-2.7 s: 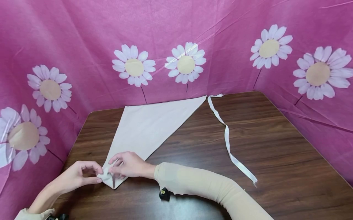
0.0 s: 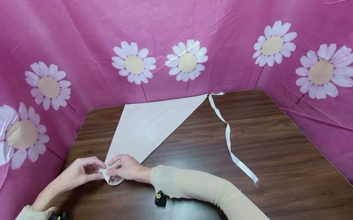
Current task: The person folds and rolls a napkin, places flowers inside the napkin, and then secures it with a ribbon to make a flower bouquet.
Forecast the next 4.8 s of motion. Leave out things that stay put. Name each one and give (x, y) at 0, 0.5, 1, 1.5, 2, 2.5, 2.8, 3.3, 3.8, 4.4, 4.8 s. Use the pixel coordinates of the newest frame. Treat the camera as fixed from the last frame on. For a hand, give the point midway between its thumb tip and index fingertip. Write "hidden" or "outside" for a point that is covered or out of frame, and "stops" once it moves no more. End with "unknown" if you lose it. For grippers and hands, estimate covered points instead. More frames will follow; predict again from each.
left hand: (105, 175) (100, 184) (99, 192) (97, 193) (100, 186) (99, 189) (101, 191) (102, 190) (101, 189) (101, 186) (101, 183)
right hand: (108, 173) (101, 183) (101, 188) (103, 191) (108, 191) (107, 191) (108, 191) (107, 195) (110, 189) (107, 191) (110, 187)

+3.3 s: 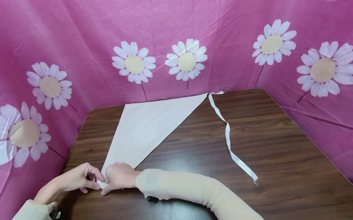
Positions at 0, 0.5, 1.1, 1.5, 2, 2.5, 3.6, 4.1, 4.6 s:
left hand: (102, 188) (102, 187) (102, 184) (101, 181) (103, 181) stops
right hand: (107, 193) (110, 187) (107, 189) (110, 185) (111, 183) (111, 187) (111, 186) (111, 187) (112, 184)

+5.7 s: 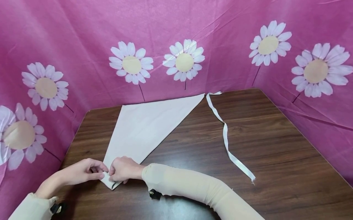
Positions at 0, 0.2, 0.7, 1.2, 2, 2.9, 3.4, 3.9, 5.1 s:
left hand: (106, 177) (105, 176) (104, 178) (106, 181) (108, 180) (112, 173) (111, 171) (112, 174) (119, 170)
right hand: (112, 180) (112, 180) (110, 186) (115, 183) (113, 187) (119, 178) (121, 174) (122, 173) (127, 173)

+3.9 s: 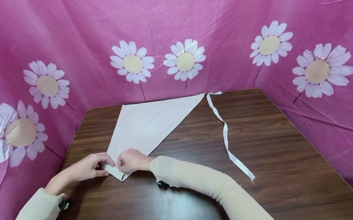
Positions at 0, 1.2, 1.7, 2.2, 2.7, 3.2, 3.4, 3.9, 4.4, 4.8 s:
left hand: (112, 173) (119, 169) (122, 172) (119, 170) (123, 167) (125, 172) (126, 171) (127, 168) (129, 166) (130, 164)
right hand: (122, 172) (127, 172) (128, 172) (131, 173) (134, 178) (138, 173) (137, 171) (135, 174) (139, 170) (135, 170)

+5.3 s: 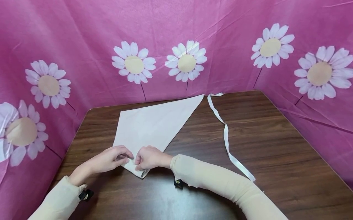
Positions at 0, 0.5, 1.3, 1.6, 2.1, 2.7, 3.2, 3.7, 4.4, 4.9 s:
white cloth napkin: (147, 131) (148, 132) (150, 132) (150, 133) (151, 133) (151, 132) (152, 132) (153, 133) (155, 132) (157, 133)
left hand: (132, 161) (131, 167) (138, 167) (138, 163) (132, 155) (141, 163) (142, 156) (135, 150) (147, 157) (152, 159)
right hand: (139, 170) (139, 169) (142, 173) (145, 169) (149, 167) (152, 164) (155, 166) (156, 165) (153, 164) (158, 163)

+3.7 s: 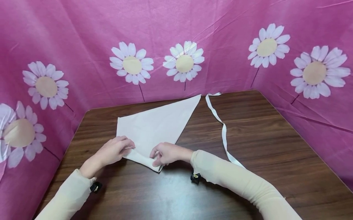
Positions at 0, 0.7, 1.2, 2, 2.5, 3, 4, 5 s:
white cloth napkin: (152, 133) (154, 132) (156, 133) (157, 134) (160, 134) (162, 136) (166, 135) (169, 137)
left hand: (133, 151) (146, 157) (150, 159) (154, 154) (154, 159) (161, 156) (166, 160) (177, 160)
right hand: (155, 165) (152, 164) (157, 162) (161, 153) (166, 151) (172, 153) (180, 153) (189, 161)

